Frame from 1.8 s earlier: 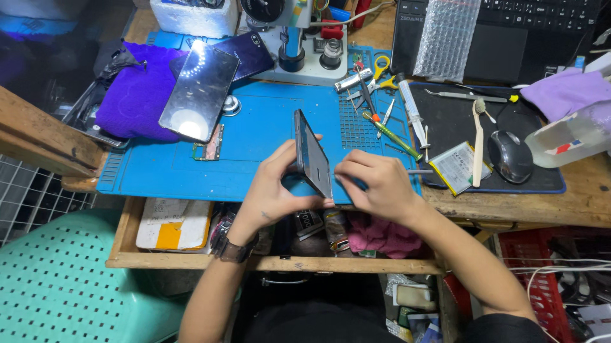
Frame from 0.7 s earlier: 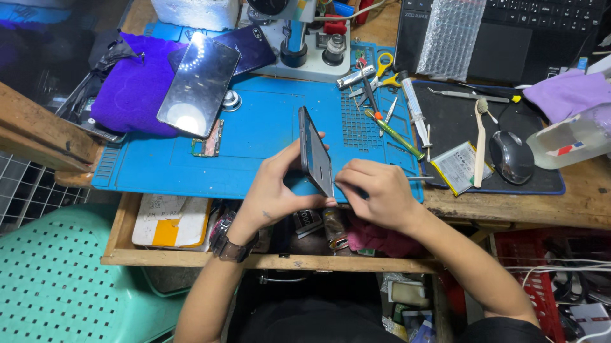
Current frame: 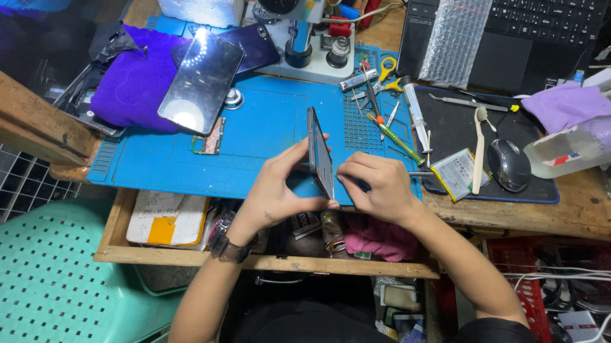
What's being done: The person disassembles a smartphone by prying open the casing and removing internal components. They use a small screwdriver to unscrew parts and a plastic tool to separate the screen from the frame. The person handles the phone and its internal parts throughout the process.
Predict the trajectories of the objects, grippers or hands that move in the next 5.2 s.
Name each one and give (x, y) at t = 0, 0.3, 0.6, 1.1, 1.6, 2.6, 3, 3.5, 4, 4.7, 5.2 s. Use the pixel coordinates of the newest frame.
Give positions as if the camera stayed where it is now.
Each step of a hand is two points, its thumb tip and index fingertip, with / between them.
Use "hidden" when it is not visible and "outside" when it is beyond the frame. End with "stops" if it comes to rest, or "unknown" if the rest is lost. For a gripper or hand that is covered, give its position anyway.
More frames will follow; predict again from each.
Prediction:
black smartphone frame: (320, 154) (318, 155) (319, 155) (326, 155) (322, 155) (320, 160) (317, 187) (321, 192) (322, 195) (324, 200) (319, 195)
thin metal pry tool: (411, 173) (409, 175) (410, 175) (410, 178) (410, 169) (411, 171) (415, 177) (416, 176) (414, 184) (416, 191) (414, 184)
left hand: (333, 207)/(325, 136) (332, 206)/(323, 133) (331, 206)/(324, 135) (332, 205)/(325, 132) (331, 206)/(325, 137) (329, 209)/(326, 139) (336, 205)/(324, 144) (336, 206)/(329, 145) (334, 205)/(328, 148) (333, 206)/(332, 152) (337, 207)/(325, 147)
right hand: (341, 177)/(341, 172) (339, 179)/(337, 173) (338, 180)/(337, 173) (345, 201)/(340, 193) (339, 179)/(338, 173) (342, 180)/(340, 175) (347, 185)/(340, 177) (345, 183)/(342, 176) (345, 192)/(339, 182) (349, 201)/(340, 190) (343, 192)/(340, 185)

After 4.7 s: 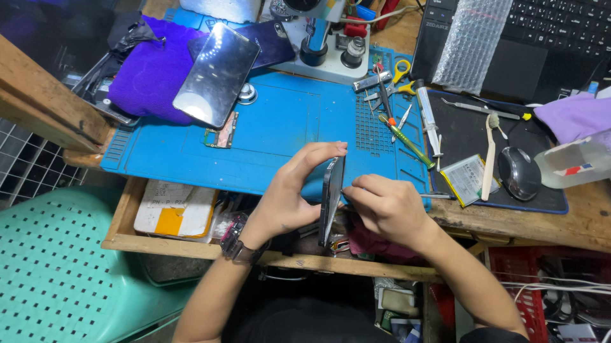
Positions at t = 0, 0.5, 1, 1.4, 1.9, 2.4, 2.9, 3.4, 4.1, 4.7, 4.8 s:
black smartphone frame: (331, 199) (327, 194) (326, 196) (328, 198) (329, 201) (328, 206) (330, 216) (331, 211) (332, 217) (338, 219) (337, 216)
left hand: (340, 206)/(342, 152) (344, 207)/(336, 146) (341, 207)/(337, 147) (342, 208)/(339, 151) (330, 204)/(340, 151) (337, 207)/(340, 156) (345, 224)/(342, 171) (344, 211)/(338, 190) (344, 216)/(333, 205) (339, 212)/(342, 206) (336, 208)/(342, 204)
right hand: (355, 202)/(347, 190) (349, 192)/(347, 185) (348, 191)/(347, 183) (349, 190)/(348, 184) (350, 196)/(346, 186) (351, 199)/(346, 189) (350, 204)/(346, 194) (349, 181)/(352, 173) (349, 185)/(348, 178) stops

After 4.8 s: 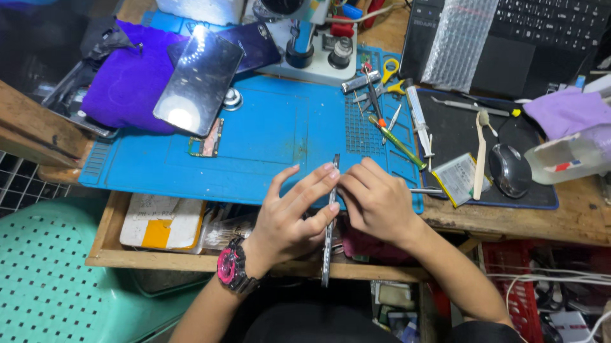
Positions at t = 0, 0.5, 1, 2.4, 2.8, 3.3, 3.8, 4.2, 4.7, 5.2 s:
thin metal pry tool: (414, 191) (414, 196) (415, 196) (419, 199) (415, 219) (415, 215) (416, 209) (414, 206) (414, 200) (414, 214)
right hand: (344, 191)/(340, 182) (344, 191)/(341, 183) (342, 196)/(340, 186) (345, 190)/(347, 186) (343, 209)/(341, 202) (342, 205)/(341, 198) (344, 199)/(345, 195) (341, 198)/(342, 194) (343, 188)/(343, 184) (340, 212)/(341, 209)

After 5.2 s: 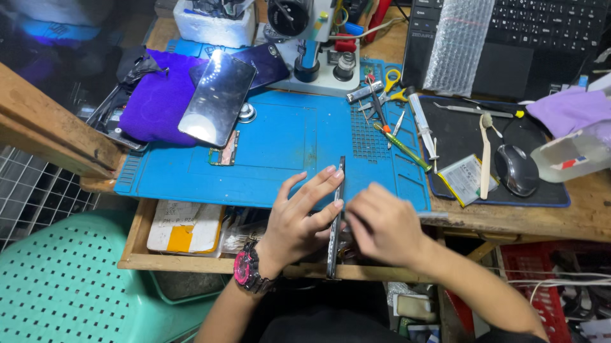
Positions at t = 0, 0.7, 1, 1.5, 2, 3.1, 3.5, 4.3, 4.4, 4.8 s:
thin metal pry tool: (423, 215) (427, 191) (421, 181) (420, 182) (418, 183) (420, 173) (421, 175) (421, 177) (421, 179) (422, 196)
right hand: (351, 216)/(352, 212) (355, 190)/(355, 186) (354, 181)/(356, 177) (353, 182)/(354, 178) (351, 188)/(351, 181) (351, 181)/(352, 177) (353, 181)/(354, 177) (352, 182)/(353, 176) (352, 185)/(352, 179) (353, 205)/(354, 200)

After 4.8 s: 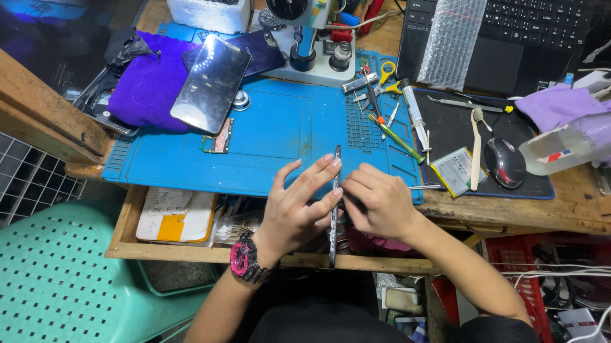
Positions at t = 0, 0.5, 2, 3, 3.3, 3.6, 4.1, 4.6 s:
thin metal pry tool: (414, 188) (413, 168) (418, 208) (413, 200) (413, 200) (413, 199) stops
right hand: (346, 196)/(347, 191) (345, 172)/(347, 167) (348, 213)/(347, 206) (343, 202)/(343, 194) stops

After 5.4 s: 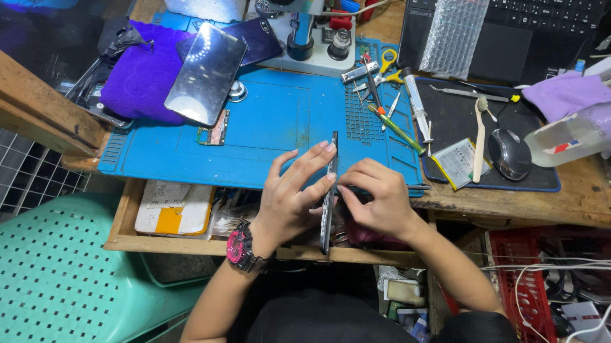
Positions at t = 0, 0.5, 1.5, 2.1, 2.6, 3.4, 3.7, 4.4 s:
black smartphone frame: (329, 193) (328, 193) (359, 167) (367, 169) (369, 168) (367, 168) (366, 168) (373, 168)
thin metal pry tool: (411, 187) (410, 184) (448, 180) (454, 178) (456, 177) (449, 178) (448, 176) (460, 181)
left hand: (333, 201)/(335, 175) (333, 200)/(334, 175) (323, 153)/(373, 162) (333, 152)/(379, 157) (339, 149)/(383, 157) (336, 150)/(382, 157) (336, 150)/(379, 156) (341, 149)/(387, 158)
right hand: (343, 190)/(342, 183) (342, 190)/(340, 183) (356, 189)/(346, 177) (358, 192)/(349, 180) (363, 190)/(355, 176) (366, 188)/(354, 177) (363, 192)/(350, 181) (371, 193)/(357, 180)

